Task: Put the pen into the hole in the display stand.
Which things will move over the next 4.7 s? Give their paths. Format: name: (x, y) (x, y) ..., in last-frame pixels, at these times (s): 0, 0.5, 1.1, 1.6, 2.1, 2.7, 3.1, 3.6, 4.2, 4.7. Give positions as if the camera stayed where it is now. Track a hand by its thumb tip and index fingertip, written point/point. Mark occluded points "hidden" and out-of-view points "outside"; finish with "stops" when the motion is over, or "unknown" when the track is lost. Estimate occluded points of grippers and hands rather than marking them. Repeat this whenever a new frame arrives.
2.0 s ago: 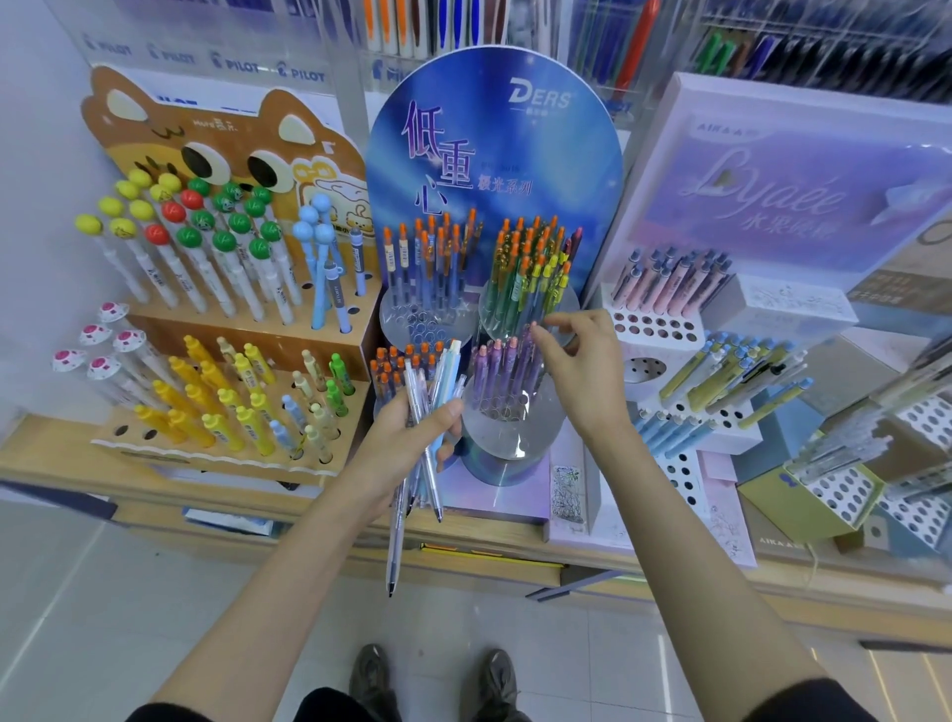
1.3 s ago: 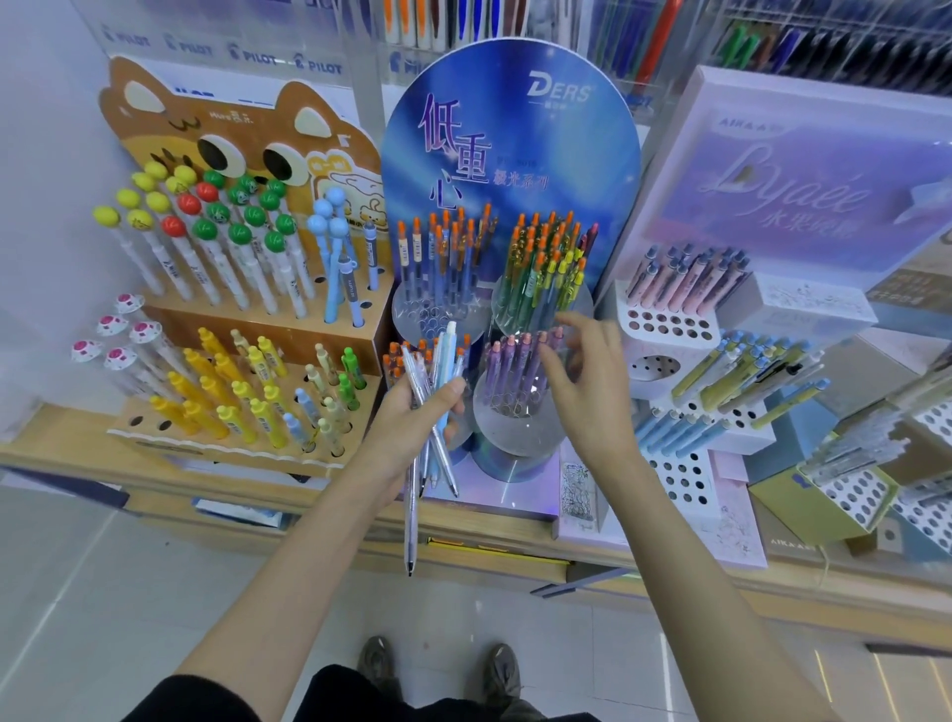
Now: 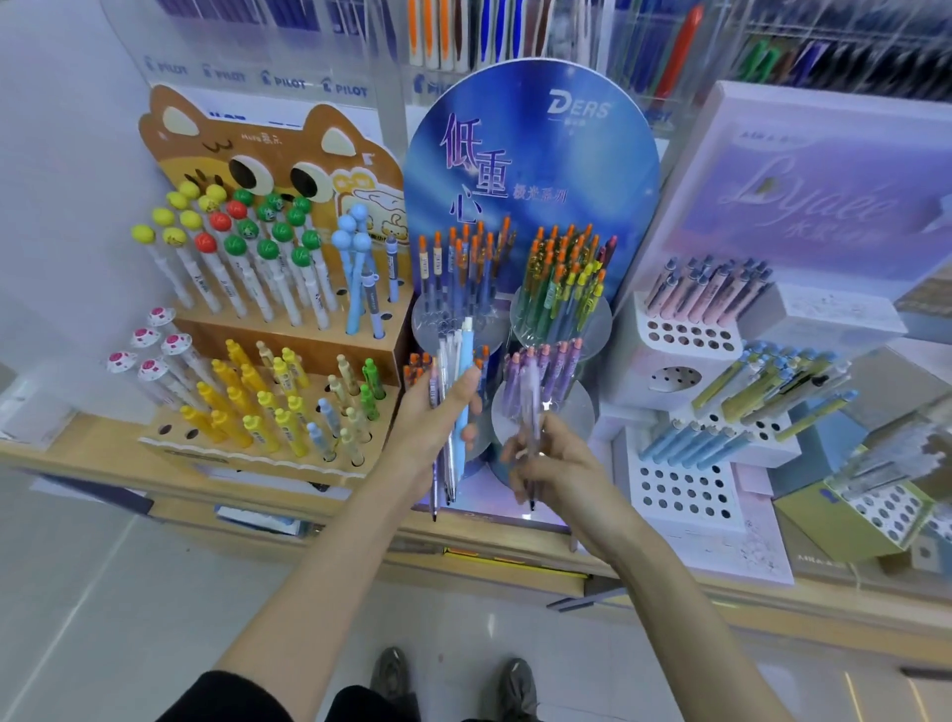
bunch of white and blue pens: (451, 405) (454, 432) (475, 432) (475, 436) (487, 442) (477, 436) (474, 428) (482, 425) (613, 481) (607, 468)
white gel pen: (533, 424) (535, 373) (523, 359) (559, 352) (725, 312) (686, 322) (633, 333) (644, 340) (721, 441) (804, 430)
purple pen: hidden hidden (490, 418) (487, 414) (601, 369) (598, 369) (585, 370) stops
light blue pen: hidden hidden hidden hidden hidden (482, 458) (485, 443) (498, 433) (647, 493) (748, 454)
light blue pen: hidden hidden hidden hidden hidden hidden hidden hidden (650, 442) (629, 430)
left hand: (479, 368)/(481, 369) (502, 423)/(496, 393) (512, 448)/(498, 415) (497, 455)/(495, 435) (507, 452)/(508, 440) (499, 442)/(497, 434) (497, 425)/(502, 416) (511, 410)/(516, 408) (657, 462)/(652, 465) (643, 457)/(641, 460)
right hand: (519, 474)/(517, 447) (494, 379)/(509, 403) (487, 388)/(494, 381) (511, 378)/(512, 381) (659, 324)/(644, 315) (640, 331)/(622, 319) (600, 343)/(588, 334) (612, 341)/(613, 334) (671, 436)/(684, 459) (781, 433)/(793, 477)

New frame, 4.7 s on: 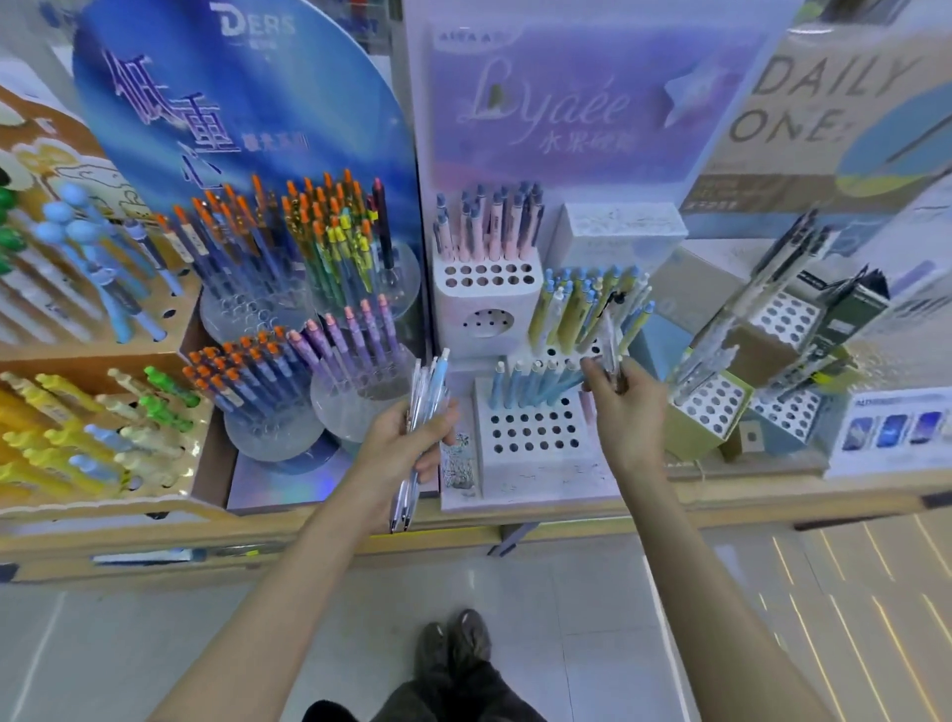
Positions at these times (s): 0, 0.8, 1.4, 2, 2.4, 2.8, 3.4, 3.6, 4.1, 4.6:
bunch of white and blue pens: (418, 432) (444, 421) (443, 412) (464, 437) (429, 462) (399, 445) (399, 451) (391, 443) (392, 440) (495, 414)
white gel pen: (610, 350) (590, 340) (591, 352) (536, 355) (609, 320) (555, 368) (523, 366) (533, 362) (511, 364) (592, 407)
light blue pen: (436, 387) (461, 374) (460, 364) (491, 407) (517, 377) (516, 397) (500, 397) (505, 396) (496, 398) (568, 386)
left hand: (453, 412)/(453, 415) (473, 399)/(481, 390) (472, 390)/(480, 380) (509, 425)/(511, 413) (469, 442)/(477, 430) (419, 401)/(441, 402) (421, 423)/(440, 412) (413, 420)/(424, 403) (413, 416)/(423, 398) (520, 389)/(532, 381)
right hand: (591, 357)/(605, 398) (576, 351)/(612, 375) (580, 373)/(584, 392) (499, 366)/(509, 390) (570, 328)/(565, 361) (544, 375)/(546, 400) (515, 375)/(519, 399) (528, 373)/(528, 393) (500, 381)/(512, 404) (594, 379)/(578, 388)

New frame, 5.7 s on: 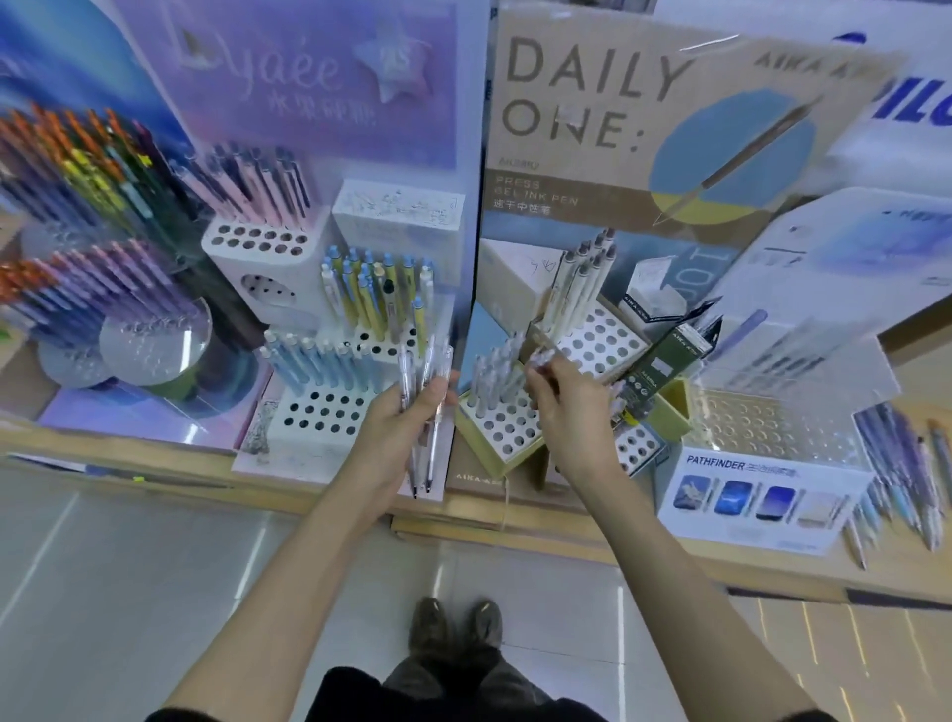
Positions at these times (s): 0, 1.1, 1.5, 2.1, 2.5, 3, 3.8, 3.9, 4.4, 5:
bunch of white and blue pens: (425, 409) (443, 401) (446, 413) (425, 407) (434, 420) (465, 423) hidden hidden hidden hidden
white gel pen: hidden (458, 381) (547, 385) (517, 372) (521, 368) hidden hidden hidden hidden hidden
white gel pen: hidden hidden hidden hidden hidden (494, 421) (540, 362) (537, 361) (541, 353) (529, 358)
white gel pen: hidden hidden hidden hidden hidden hidden (445, 393) (446, 393) (453, 386) (474, 379)
left hand: (442, 377)/(456, 387) (499, 400)/(486, 396) (468, 375)/(496, 380) (447, 372)/(473, 382) (459, 380)/(455, 401) (502, 386)/(515, 403) (453, 388)/(464, 397) (454, 386)/(468, 395) (468, 387)/(478, 392) (488, 391)/(491, 387)
right hand: (533, 368)/(535, 384) (481, 367)/(494, 377) (567, 350)/(558, 338) (536, 362)/(527, 343) (530, 363)/(532, 348) (514, 364)/(505, 377) (557, 335)/(550, 327) (556, 337)/(544, 325) (557, 345)/(549, 327) (543, 357)/(539, 329)

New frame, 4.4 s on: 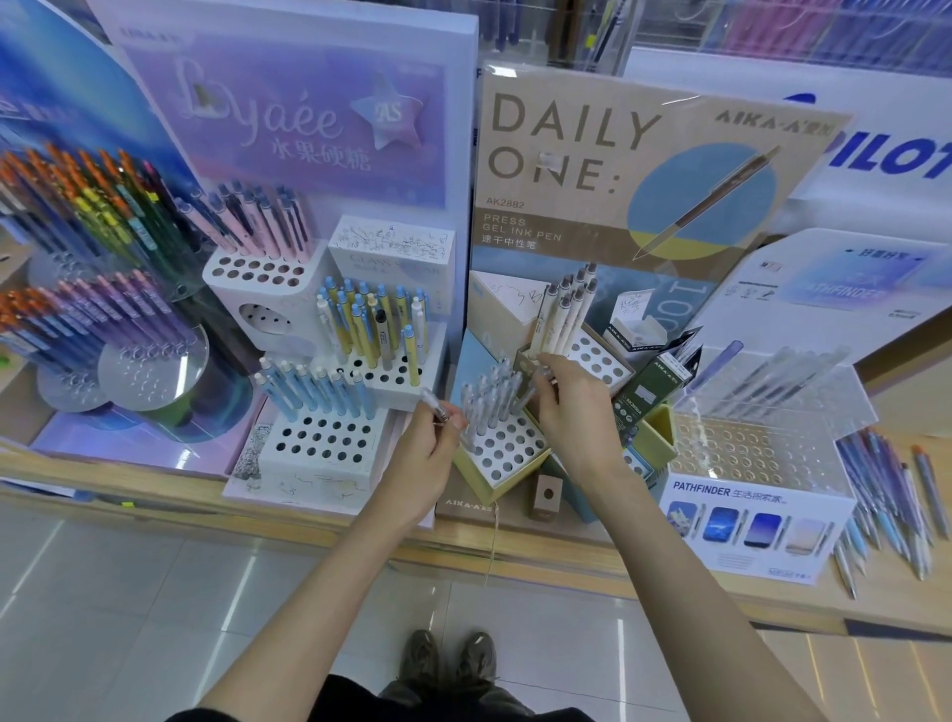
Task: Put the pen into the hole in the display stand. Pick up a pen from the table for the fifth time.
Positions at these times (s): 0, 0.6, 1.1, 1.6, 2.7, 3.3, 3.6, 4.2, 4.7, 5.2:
white gel pen: (442, 412) (462, 406) (496, 409) (546, 397) (531, 391) hidden hidden hidden hidden hidden
bunch of purple and white pens: hidden hidden hidden hidden hidden hidden hidden (899, 494) (897, 503) (946, 493)
left hand: (457, 414)/(466, 418) (475, 418)/(478, 414) (511, 432)/(512, 421) (490, 416)/(475, 368) (476, 377)/(479, 367) (610, 404)/(614, 394) (793, 500)/(800, 480) (847, 510)/(831, 471) (892, 480)/(835, 468) (863, 467)/(809, 455)
right hand: (543, 373)/(535, 356) (530, 384)/(526, 357) (496, 398)/(505, 395) (553, 383)/(557, 380) (532, 381)/(540, 372) (694, 416)/(681, 406) (949, 523)/(933, 511) (874, 494)/(897, 484) (879, 492)/(881, 490) (931, 505)/(937, 499)

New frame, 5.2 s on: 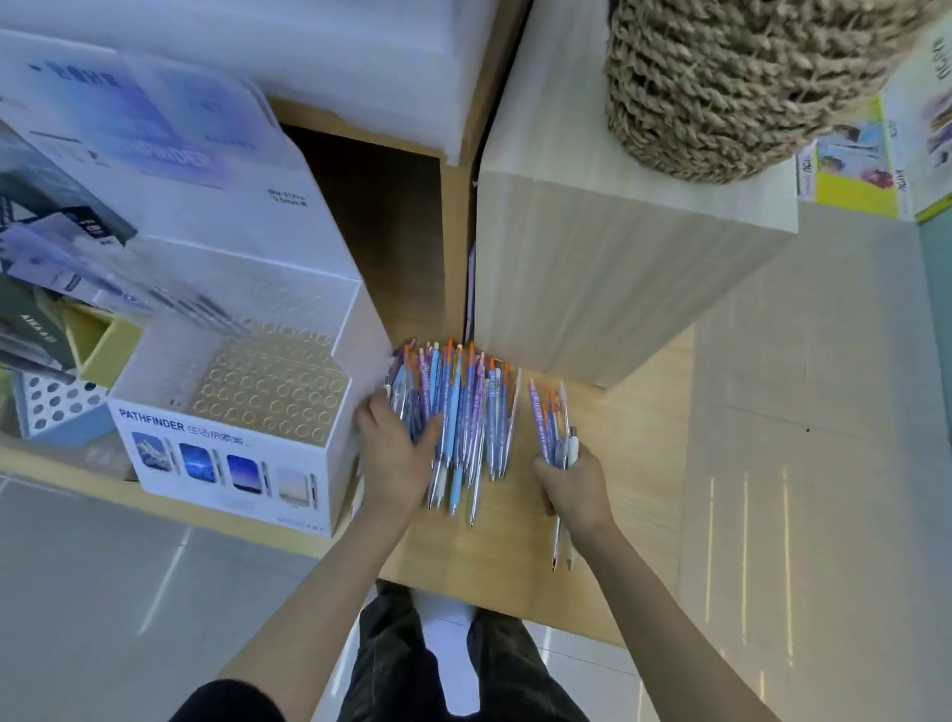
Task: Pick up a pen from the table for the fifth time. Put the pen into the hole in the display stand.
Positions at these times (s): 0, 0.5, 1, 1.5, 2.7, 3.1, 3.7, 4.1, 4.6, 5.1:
bunch of purple and white pens: (556, 454) (549, 459) (550, 452) (551, 454) (526, 476) (520, 466) (448, 452) (231, 480) outside outside
bunch of assorted pens: (414, 409) (414, 409) (414, 403) (414, 419) (443, 387) (452, 396) (359, 450) (125, 461) outside outside
blue pen with orange top: hidden hidden hidden hidden hidden hidden (404, 454) (178, 486) outside outside
left hand: (436, 414)/(388, 394) (451, 405)/(400, 383) (438, 405)/(392, 397) (423, 407)/(410, 405) (464, 348)/(453, 364) (483, 365)/(479, 378) (397, 429)/(399, 414) (139, 443)/(157, 450) outside outside
right hand: (537, 466)/(540, 460) (526, 458)/(530, 464) (527, 458)/(528, 459) (529, 460)/(532, 462) (497, 453)/(498, 457) (493, 440)/(486, 431) (405, 425)/(389, 435) (174, 459)/(166, 461) outside outside

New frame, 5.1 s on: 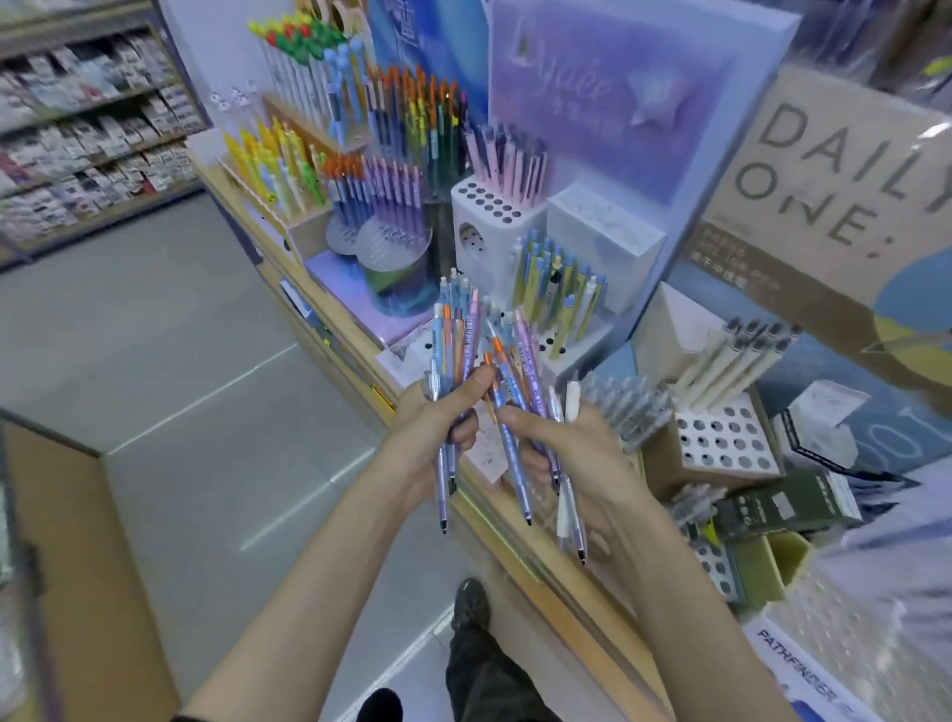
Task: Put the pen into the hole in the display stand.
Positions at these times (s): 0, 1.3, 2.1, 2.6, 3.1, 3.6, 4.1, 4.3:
bunch of purple and white pens: (547, 424) (343, 168) (360, 166) (363, 191) (340, 194) (340, 174) (341, 186) (350, 189)
bunch of assorted pens: (451, 380) (289, 178) (310, 160) (306, 148) (300, 156) (281, 147) (276, 139) (273, 137)
blue pen with orange top: (507, 439) (318, 166) (331, 172) (342, 192) (319, 198) (327, 178) (329, 193) (334, 197)
left hand: (492, 374)/(488, 389) (313, 188)/(310, 180) (325, 172)/(321, 165) (319, 150)/(311, 162) (311, 160)/(309, 161) (292, 150)/(291, 154) (283, 136)/(293, 147) (283, 136)/(289, 144)
right hand: (496, 414)/(504, 421) (330, 159)/(320, 168) (352, 166)/(334, 179) (356, 193)/(346, 200) (337, 203)/(312, 212) (329, 174)/(329, 192) (330, 191)/(333, 211) (336, 195)/(334, 214)

